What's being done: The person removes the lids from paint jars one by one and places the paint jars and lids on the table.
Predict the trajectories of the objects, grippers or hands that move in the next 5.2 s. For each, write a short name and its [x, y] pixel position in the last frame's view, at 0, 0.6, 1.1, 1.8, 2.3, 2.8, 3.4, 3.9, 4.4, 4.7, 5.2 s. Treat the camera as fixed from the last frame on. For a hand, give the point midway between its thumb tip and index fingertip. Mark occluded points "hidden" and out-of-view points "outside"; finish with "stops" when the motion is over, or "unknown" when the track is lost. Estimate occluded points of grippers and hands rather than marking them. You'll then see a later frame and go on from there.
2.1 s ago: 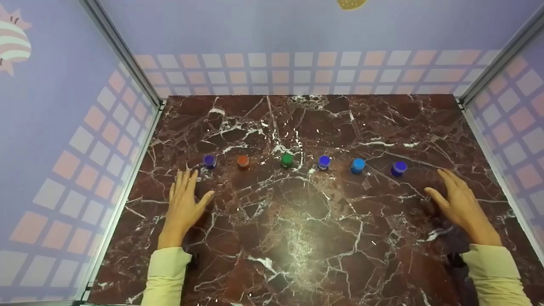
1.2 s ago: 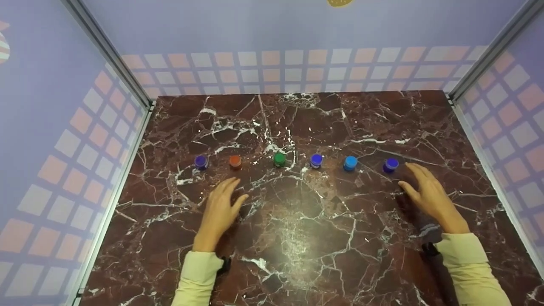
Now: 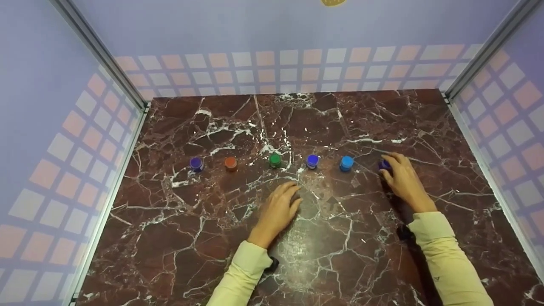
dark blue paint jar: [383, 167] [369, 179] [350, 188] [319, 200] [306, 205] [296, 207] stops
dark blue paint jar lid: [385, 163] [371, 176] [352, 184] [321, 197] [307, 201] [297, 204] stops
left hand: [298, 189] [308, 190] [310, 190] [305, 194] [298, 199] [295, 203] stops
right hand: [379, 159] [365, 171] [346, 180] [314, 193] [303, 198] [295, 201] [292, 202] [292, 200] [290, 202] [290, 207] [295, 201]

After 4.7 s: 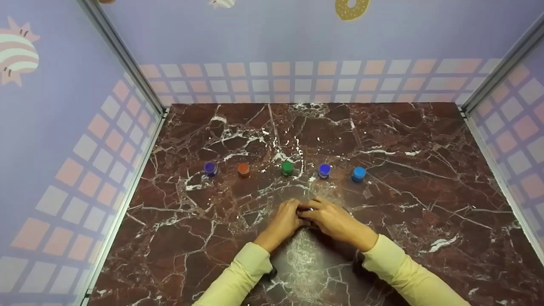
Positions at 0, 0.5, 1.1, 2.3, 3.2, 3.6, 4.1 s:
right hand: [300, 215] [306, 209] [308, 199] [302, 212] [311, 199] [309, 196] [301, 206]

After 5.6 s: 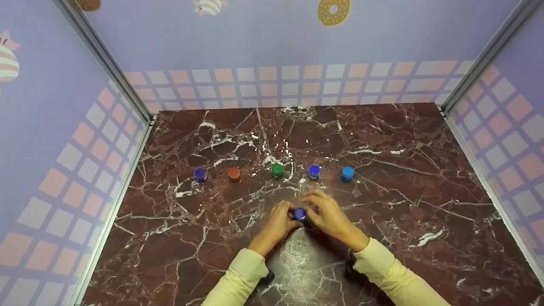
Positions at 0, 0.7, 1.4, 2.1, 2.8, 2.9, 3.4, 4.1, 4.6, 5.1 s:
right hand: [301, 202] [294, 205] [293, 210] [291, 219] [301, 196] [299, 199] [293, 209] [292, 210] [294, 218] [294, 207]

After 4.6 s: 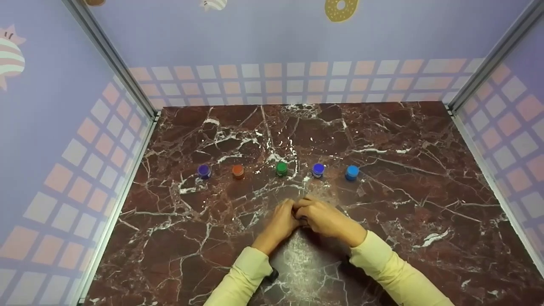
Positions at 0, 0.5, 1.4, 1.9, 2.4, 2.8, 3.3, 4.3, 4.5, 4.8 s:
right hand: [298, 216] [297, 205] [296, 205] [297, 208] [294, 211] [295, 214] [295, 216] [298, 196] [296, 201] [296, 205]

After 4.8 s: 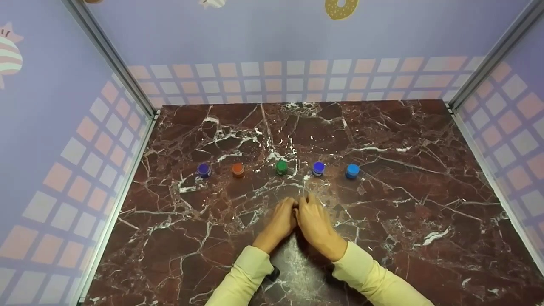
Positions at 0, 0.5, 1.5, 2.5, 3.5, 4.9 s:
dark blue paint jar: hidden hidden hidden [304, 213] [304, 212] [346, 209]
dark blue paint jar lid: hidden hidden hidden [325, 211] [365, 210] [401, 209]
left hand: [294, 206] [294, 211] [296, 212] [301, 211] [302, 210] [344, 206]
right hand: [296, 203] [297, 205] [299, 208] [321, 207] [362, 205] [398, 205]

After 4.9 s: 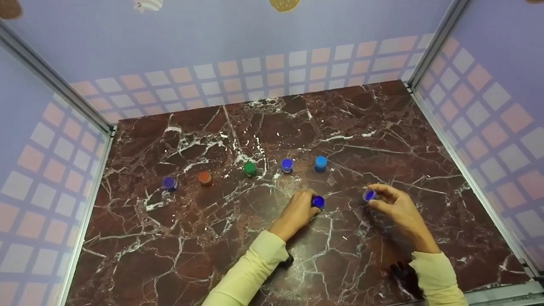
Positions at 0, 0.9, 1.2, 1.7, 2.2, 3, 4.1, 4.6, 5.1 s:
dark blue paint jar: [318, 202] [341, 190] [344, 183] [350, 173] [354, 166] stops
dark blue paint jar lid: [369, 196] [373, 197] [373, 198] [375, 196] [375, 192] [368, 184] [359, 180] stops
left hand: [315, 200] [337, 186] [341, 181] [346, 170] [350, 163] stops
right hand: [366, 192] [370, 193] [370, 193] [372, 192] [372, 189] [362, 179] [352, 177] stops

